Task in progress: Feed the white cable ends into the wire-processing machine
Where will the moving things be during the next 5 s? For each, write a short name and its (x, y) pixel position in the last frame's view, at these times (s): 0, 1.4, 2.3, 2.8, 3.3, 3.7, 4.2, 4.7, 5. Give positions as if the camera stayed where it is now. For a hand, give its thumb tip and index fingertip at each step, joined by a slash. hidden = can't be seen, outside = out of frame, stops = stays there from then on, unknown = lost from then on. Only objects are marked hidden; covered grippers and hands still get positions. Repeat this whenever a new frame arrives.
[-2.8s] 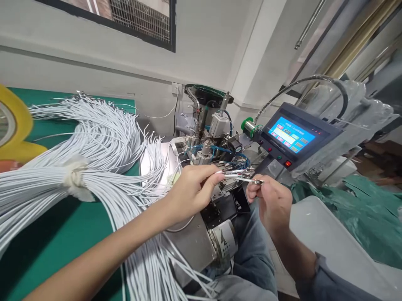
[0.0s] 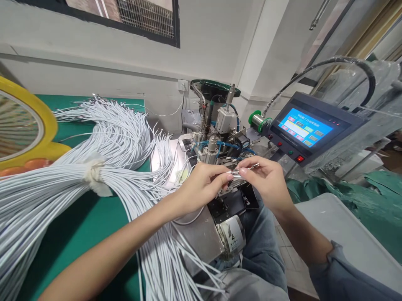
small bunch of white cables with metal plugs: (235, 174) (234, 177) (236, 182) (237, 183) hidden hidden hidden hidden hidden
right hand: (239, 170)/(240, 170) (237, 177)/(237, 167) (240, 178)/(237, 168) (242, 178)/(240, 168) (219, 233)/(209, 235) (220, 235)/(210, 236) (236, 246)/(229, 250) (273, 245)/(268, 240) (271, 248)/(266, 244)

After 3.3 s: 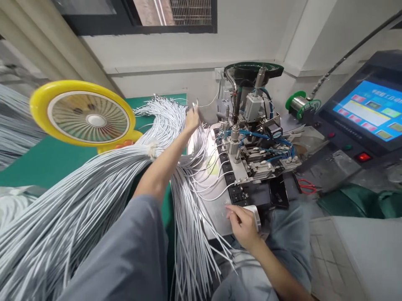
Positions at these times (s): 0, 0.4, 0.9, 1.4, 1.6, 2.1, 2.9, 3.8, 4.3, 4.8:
white cable with stripped end: hidden hidden hidden hidden hidden hidden (217, 225) (242, 267) (253, 205) (251, 203)
right hand: (232, 215)/(223, 214) (232, 217)/(224, 215) (246, 231)/(239, 232) (298, 247)/(293, 241) (295, 250)/(289, 243) (281, 247)/(277, 241) (270, 247)/(268, 244) (279, 222)/(276, 222) (258, 205)/(253, 202) (255, 204)/(252, 208)

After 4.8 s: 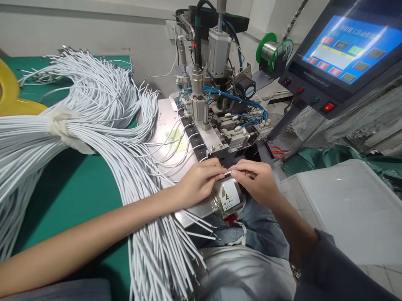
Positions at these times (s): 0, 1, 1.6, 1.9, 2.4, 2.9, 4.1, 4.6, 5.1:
white cable with stripped end: (227, 173) (227, 174) (227, 172) (221, 168) (222, 167) (222, 168) (197, 148) stops
white cable with stripped end: hidden hidden hidden hidden hidden hidden hidden (201, 216) (185, 185)
left hand: (222, 174)/(231, 178) (224, 177)/(230, 176) (225, 177)/(226, 178) (211, 174)/(214, 176) (209, 176)/(218, 172) (212, 176)/(217, 173) (227, 181)/(219, 186) (193, 194)/(195, 201) (182, 185)/(178, 187)
right hand: (231, 173)/(229, 179) (233, 170)/(230, 181) (232, 167)/(228, 174) (230, 166)/(227, 166) (225, 165)/(226, 169) (224, 163)/(226, 169) (232, 180)/(228, 175) (240, 173)/(237, 172) (229, 206)/(222, 203)

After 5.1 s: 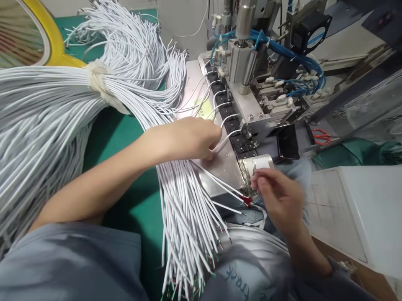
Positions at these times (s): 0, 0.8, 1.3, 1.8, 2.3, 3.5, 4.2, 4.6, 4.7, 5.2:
white cable with stripped end: (212, 152) (267, 153) (265, 136) (257, 135) (255, 132) (256, 137) (256, 133) (251, 135) (252, 135) (230, 109)
left hand: (209, 152)/(204, 153) (251, 149)/(248, 155) (256, 141)/(257, 146) (256, 138)/(246, 145) (252, 134)/(251, 142) (243, 145)/(239, 148) (239, 148)/(247, 145) (226, 148)/(227, 154) (225, 150)/(227, 154) (230, 139)/(230, 146)
right hand: (259, 181)/(253, 177) (264, 155)/(273, 132) (272, 139)/(262, 140) (261, 137)/(253, 146) (260, 137)/(251, 142) (256, 136)/(260, 145) (256, 136)/(258, 146) (255, 135)/(259, 145) (260, 134)/(262, 145) (241, 200)/(236, 197)

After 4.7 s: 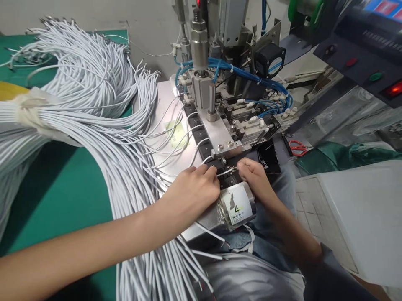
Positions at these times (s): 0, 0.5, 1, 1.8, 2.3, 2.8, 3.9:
white cable with stripped end: (225, 172) (198, 146) stops
white cable with stripped end: (212, 234) (202, 239) (234, 179) (231, 183) (226, 182) (231, 180) (230, 168)
left hand: (202, 184)/(205, 188) (205, 173)/(207, 179) (229, 182)/(234, 179) (228, 178)/(226, 186) (221, 175)/(218, 186) (229, 183)/(231, 183) (215, 179)/(228, 171)
right hand: (238, 162)/(241, 173) (223, 246)/(216, 245) (238, 177)/(240, 165) (236, 181)/(229, 175) (236, 180)/(227, 179) (237, 173)/(234, 184) (234, 165)/(239, 176)

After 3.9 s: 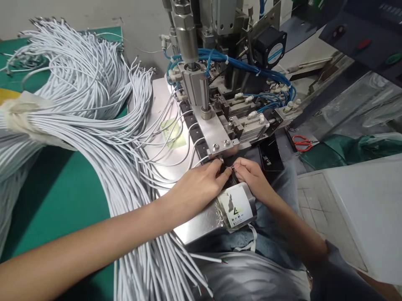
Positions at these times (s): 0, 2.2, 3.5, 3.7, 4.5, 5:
white cable with stripped end: (229, 168) (204, 159) stops
white cable with stripped end: hidden (225, 203) (235, 194) (235, 195) (235, 183) (233, 179)
left hand: (213, 180)/(227, 170) (246, 220)/(249, 212) (233, 193)/(230, 203) (229, 197)/(227, 202) (231, 192)/(233, 188) (231, 185)/(233, 189)
right hand: (233, 164)/(239, 175) (224, 221)/(222, 219) (236, 194)/(230, 191) (243, 196)/(235, 192) (243, 180)/(241, 193) (239, 173)/(239, 186)

